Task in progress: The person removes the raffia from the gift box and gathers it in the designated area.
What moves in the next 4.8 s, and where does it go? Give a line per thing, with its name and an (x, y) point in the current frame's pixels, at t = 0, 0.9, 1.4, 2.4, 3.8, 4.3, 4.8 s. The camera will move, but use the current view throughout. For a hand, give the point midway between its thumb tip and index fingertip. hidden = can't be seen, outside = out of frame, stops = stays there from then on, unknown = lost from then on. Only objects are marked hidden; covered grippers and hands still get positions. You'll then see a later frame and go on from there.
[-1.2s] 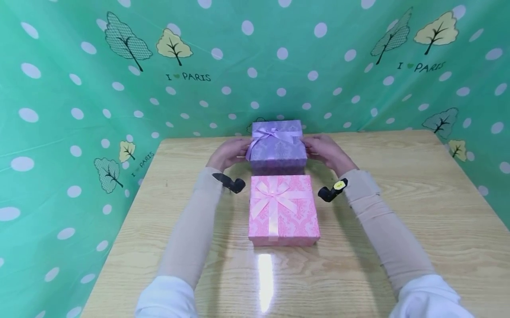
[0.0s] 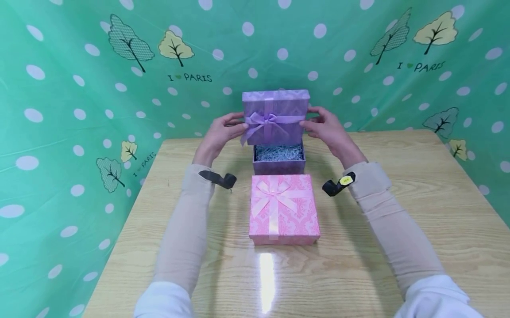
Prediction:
purple gift box lid with ribbon: (275, 118) (257, 119) (238, 128) (208, 145) (206, 159) (201, 156) (201, 156)
left hand: (243, 119) (221, 113) (206, 127) (181, 147) (177, 158) (177, 139) (221, 133)
right hand: (300, 115) (287, 113) (263, 122) (229, 141) (221, 158) (223, 131) (244, 115)

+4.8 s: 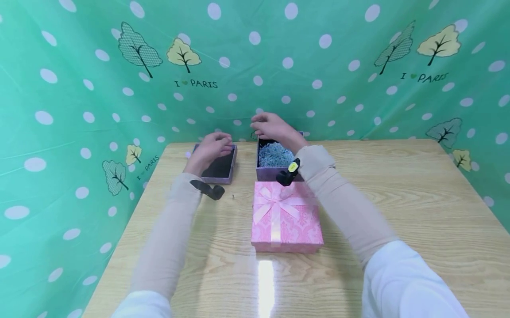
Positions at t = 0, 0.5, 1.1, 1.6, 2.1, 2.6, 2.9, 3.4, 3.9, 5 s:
bundle of light blue raffia: (275, 155) (275, 155) (275, 156) (271, 155) (275, 156) (283, 147) (289, 137) (317, 125) (344, 132) (359, 159)
left hand: (225, 138) (253, 148) (255, 152) stops
right hand: (248, 121) (269, 129) (269, 149) (271, 155) (272, 150) (281, 132) (288, 119) (320, 105) (353, 112) (364, 147)

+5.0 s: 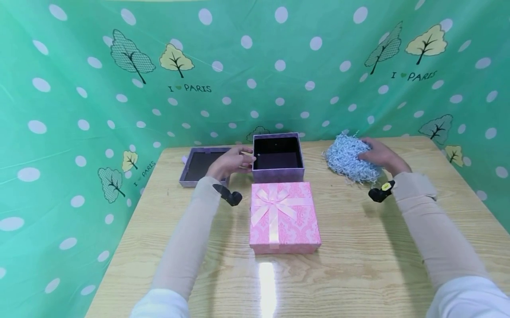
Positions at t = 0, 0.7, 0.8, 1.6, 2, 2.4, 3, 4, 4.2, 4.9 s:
pink gift box lid with ribbon: (284, 215) (284, 215) (284, 215) (284, 215) (284, 215) (284, 215) (284, 214) (279, 179) (278, 169) (257, 142)
left hand: (251, 156) (250, 156) (249, 156) (246, 179) (249, 193) (251, 200) (251, 201) (243, 165) (242, 165) (225, 147)
right hand: (357, 146) (357, 139) (357, 136) (330, 152) (320, 174) (308, 198) (306, 199) (308, 165) (305, 159) (292, 141)

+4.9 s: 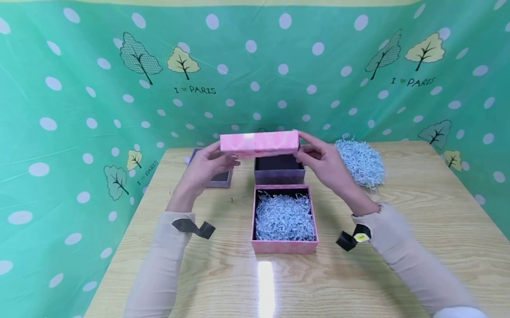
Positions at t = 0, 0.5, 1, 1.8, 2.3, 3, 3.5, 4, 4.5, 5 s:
pink gift box lid with ribbon: (260, 143) (241, 151) (222, 166) (201, 184) (194, 197) (193, 214) (194, 216) (194, 221) (189, 223) (189, 223)
left hand: (229, 147) (205, 145) (186, 165) (167, 185) (159, 198) (161, 213) (165, 216) (165, 219) (158, 187) (198, 174)
right hand: (294, 141) (275, 147) (250, 164) (221, 186) (212, 202) (209, 219) (206, 223) (209, 225) (196, 212) (220, 189)

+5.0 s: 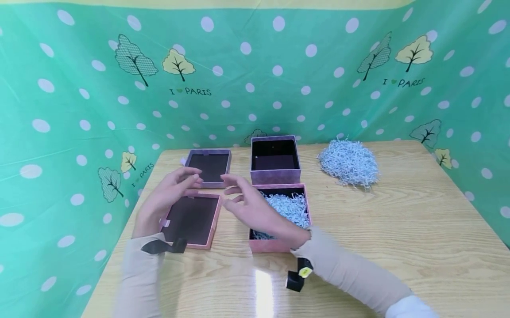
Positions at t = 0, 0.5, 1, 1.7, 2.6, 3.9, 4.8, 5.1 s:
bundle of light blue raffia: (288, 210) (288, 210) (288, 210) (272, 214) (269, 218) (296, 187) (355, 171) (368, 189)
left hand: (194, 174) (224, 180) (245, 192) (250, 197) stops
right hand: (217, 188) (254, 183) (272, 194) (265, 214) (263, 222) (297, 179) (358, 161) (369, 174)

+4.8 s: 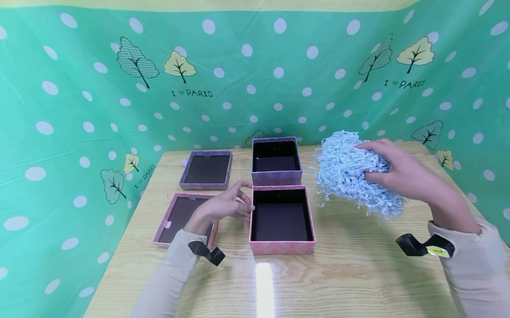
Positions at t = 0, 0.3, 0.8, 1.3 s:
bundle of light blue raffia: (355, 175) (368, 192) (381, 215) (388, 225)
right hand: (359, 162) (370, 176) (382, 202) (385, 212)

